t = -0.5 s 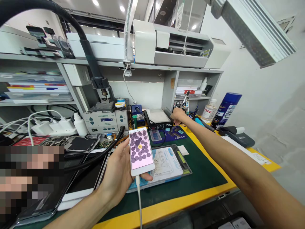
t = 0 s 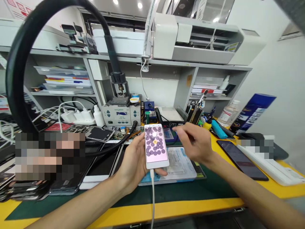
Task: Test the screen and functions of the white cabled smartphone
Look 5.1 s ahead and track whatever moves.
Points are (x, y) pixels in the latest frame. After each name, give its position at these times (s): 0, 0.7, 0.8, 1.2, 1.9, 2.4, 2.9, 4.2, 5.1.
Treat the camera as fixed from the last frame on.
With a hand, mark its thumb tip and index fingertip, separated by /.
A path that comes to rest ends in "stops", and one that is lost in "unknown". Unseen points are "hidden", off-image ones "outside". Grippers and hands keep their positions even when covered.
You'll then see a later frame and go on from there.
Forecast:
left hand: (147, 134)/(161, 135) (151, 137)/(161, 136) (153, 141)/(161, 139) (162, 159)/(162, 142) (158, 158)/(164, 143) (159, 158)/(162, 141) (162, 158)/(160, 141) (159, 154)/(164, 141) (154, 142)/(165, 139)
right hand: (180, 132)/(175, 134) (180, 166)/(168, 159) (179, 166)/(168, 158) (177, 151)/(168, 140) (172, 153)/(165, 139) (172, 153)/(166, 140) (173, 154)/(167, 141) (177, 152)/(169, 142) (177, 153)/(167, 146)

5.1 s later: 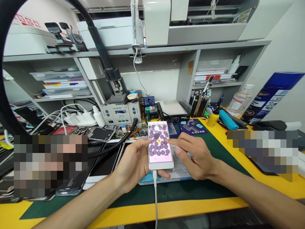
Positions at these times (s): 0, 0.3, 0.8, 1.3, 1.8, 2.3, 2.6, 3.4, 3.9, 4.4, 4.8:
right hand: (178, 151)/(167, 143) (178, 151)/(167, 143) (174, 149)/(166, 136) (174, 147)/(166, 133) (173, 148)/(165, 132) (178, 148)/(168, 138) (178, 152)/(166, 145) (179, 157)/(165, 149) (183, 152)/(172, 152) (184, 151)/(171, 150) (184, 149)/(171, 149)

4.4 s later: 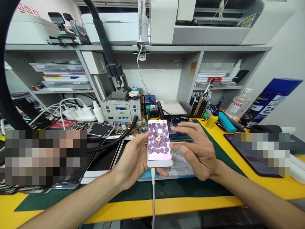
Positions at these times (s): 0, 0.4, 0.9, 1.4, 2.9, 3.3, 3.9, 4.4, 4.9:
left hand: (150, 132)/(165, 131) (151, 133)/(166, 133) (150, 132)/(165, 135) (160, 157)/(165, 138) (164, 150)/(165, 141) (162, 156)/(166, 142) (153, 139)/(165, 134) (153, 136)/(169, 137) (151, 133)/(167, 131)
right hand: (185, 149)/(172, 148) (185, 147)/(172, 147) (188, 153)/(172, 151) (185, 131)/(175, 128) (180, 133)/(171, 133) (180, 132)/(171, 133) (179, 133)/(172, 135) stops

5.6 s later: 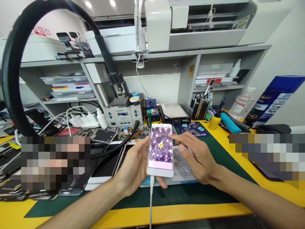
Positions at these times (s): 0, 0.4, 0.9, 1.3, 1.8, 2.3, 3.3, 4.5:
right hand: (182, 148)/(170, 137) (184, 148)/(173, 134) (175, 153)/(166, 138) (175, 152)/(167, 133) (167, 154)/(159, 136) (181, 153)/(168, 147) (175, 181)/(159, 167) (186, 152)/(172, 147)

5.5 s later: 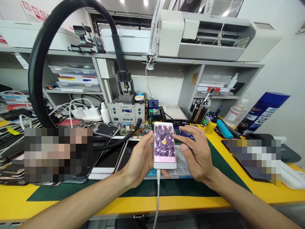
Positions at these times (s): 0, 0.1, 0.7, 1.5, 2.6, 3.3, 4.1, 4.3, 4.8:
right hand: (184, 146)/(175, 137) (184, 146)/(174, 138) (183, 147)/(174, 137) (178, 167)/(166, 156) (179, 145)/(174, 130) (177, 172)/(165, 160) (185, 147)/(174, 142) (188, 147)/(176, 139) (181, 162)/(170, 155)

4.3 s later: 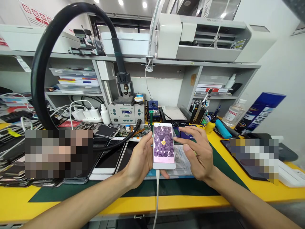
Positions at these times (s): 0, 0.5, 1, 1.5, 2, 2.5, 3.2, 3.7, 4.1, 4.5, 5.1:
right hand: (186, 147)/(175, 140) (180, 162)/(169, 155) (176, 163)/(165, 149) (172, 160)/(164, 142) (178, 165)/(168, 156) (175, 173)/(163, 161) (168, 170)/(160, 149) (175, 163)/(167, 147) (176, 169)/(165, 159) (175, 172)/(163, 159) (174, 168)/(163, 153)

